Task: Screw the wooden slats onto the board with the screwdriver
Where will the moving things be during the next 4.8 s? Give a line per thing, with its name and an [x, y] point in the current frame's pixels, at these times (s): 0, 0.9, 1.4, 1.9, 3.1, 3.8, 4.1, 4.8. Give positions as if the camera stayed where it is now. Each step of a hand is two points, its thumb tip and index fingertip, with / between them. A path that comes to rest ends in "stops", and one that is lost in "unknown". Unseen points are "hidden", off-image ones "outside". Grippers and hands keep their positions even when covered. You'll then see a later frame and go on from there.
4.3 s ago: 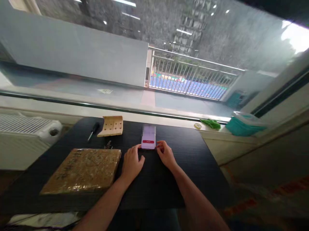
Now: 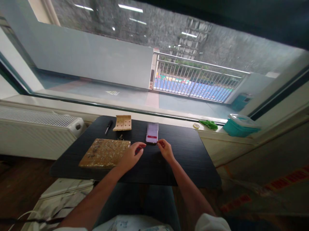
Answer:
tape-wrapped brown board: [106, 153] [107, 154] [106, 153] [110, 154] [140, 155] [148, 156] stops
left hand: [141, 149]/[144, 145] [85, 156]/[85, 150] [85, 157]/[87, 154] [88, 156]/[88, 153] [122, 158]/[122, 153] [131, 158]/[131, 153] stops
right hand: [154, 143]/[154, 140] [122, 161]/[128, 148] [121, 163]/[126, 148] [126, 163]/[129, 148] [157, 160]/[158, 149] [165, 160]/[165, 150] stops

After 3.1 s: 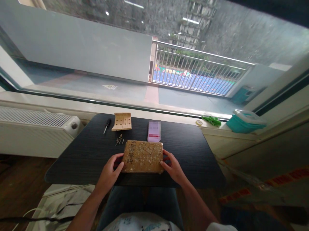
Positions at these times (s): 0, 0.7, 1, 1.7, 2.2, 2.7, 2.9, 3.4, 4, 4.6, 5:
tape-wrapped brown board: [143, 157] [151, 157] stops
curved wooden slat: [116, 122] [116, 122] [116, 122] [116, 122] [116, 122] [116, 122] [116, 122] [116, 122] [117, 123] [116, 122] [121, 129]
left hand: [124, 161]/[124, 155] [133, 161]/[133, 155] [134, 161]/[134, 155] [135, 161]/[135, 156] [129, 153]/[129, 151] [113, 137]/[110, 133] [109, 135]/[107, 132] [113, 131]/[113, 128] [114, 129]/[114, 128] [111, 131]/[111, 129] [115, 143]/[115, 141]
right hand: [161, 162]/[161, 150] [169, 161]/[169, 151] [169, 162]/[168, 152] [169, 161]/[169, 152] [172, 156]/[171, 153] [173, 156]/[173, 153] [173, 156]/[173, 153] [173, 156]/[173, 153] [172, 156]/[172, 153] [174, 156]/[174, 154] [176, 150]/[176, 149]

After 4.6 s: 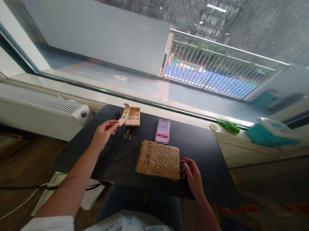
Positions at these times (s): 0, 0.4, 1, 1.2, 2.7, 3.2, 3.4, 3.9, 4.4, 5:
curved wooden slat: [125, 116] [129, 125] [150, 147] [151, 148] [149, 157] stops
left hand: [119, 126]/[119, 123] [122, 141]/[122, 137] [140, 166]/[139, 162] [142, 169]/[141, 165] [142, 167]/[147, 165] stops
right hand: [184, 163]/[183, 160] [188, 157]/[187, 155] [161, 135]/[161, 129] [158, 134]/[157, 131] [153, 142]/[151, 138] stops

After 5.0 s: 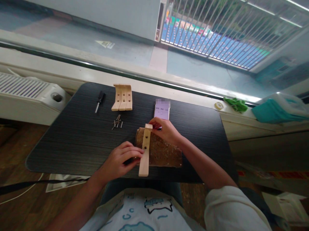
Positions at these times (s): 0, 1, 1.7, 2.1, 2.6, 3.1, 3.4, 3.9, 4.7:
black-handled screwdriver: [100, 101] [100, 101] [100, 101] [100, 101] [100, 101] [100, 97] [97, 96] [123, 106] [180, 129]
left hand: [139, 158]/[142, 158] [136, 155]/[141, 152] [127, 144]/[130, 141] [111, 127]/[110, 125] [97, 106]/[94, 106] [101, 101]/[98, 102] [98, 99]/[95, 101] [121, 114]/[119, 108] [129, 123]/[130, 118]
right hand: [151, 130]/[148, 126] [151, 130]/[149, 127] [153, 130]/[152, 126] [177, 127]/[177, 125] [188, 134]/[188, 132] [187, 135]/[187, 133] [188, 134]/[187, 133] [186, 136]/[181, 132] [186, 129]/[180, 124]

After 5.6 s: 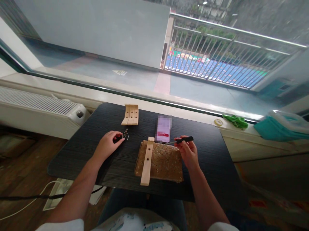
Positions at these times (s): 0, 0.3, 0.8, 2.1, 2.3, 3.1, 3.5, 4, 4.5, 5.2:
small metal screw: hidden hidden [123, 138] [114, 131] [117, 133] [145, 143] [145, 144] [147, 145] [149, 147] [149, 147]
left hand: [123, 138]/[122, 136] [124, 140]/[123, 138] [122, 138]/[123, 139] [114, 133]/[113, 131] [116, 135]/[114, 131] [144, 145]/[143, 142] [146, 145]/[144, 145] [147, 145]/[146, 146] [149, 146]/[150, 146] [149, 147]/[150, 147]

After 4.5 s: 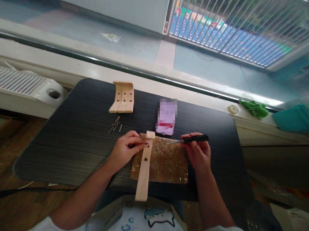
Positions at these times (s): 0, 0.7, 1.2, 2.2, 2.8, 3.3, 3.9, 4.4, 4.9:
black-handled screwdriver: [192, 139] [192, 140] [193, 141] [158, 140] [155, 139] [153, 143] [152, 140] stops
right hand: [192, 141]/[191, 136] [192, 141]/[192, 136] [191, 143]/[191, 137] [153, 147]/[153, 141] [149, 147]/[150, 142] [150, 149]/[145, 138] [148, 145]/[147, 140] stops

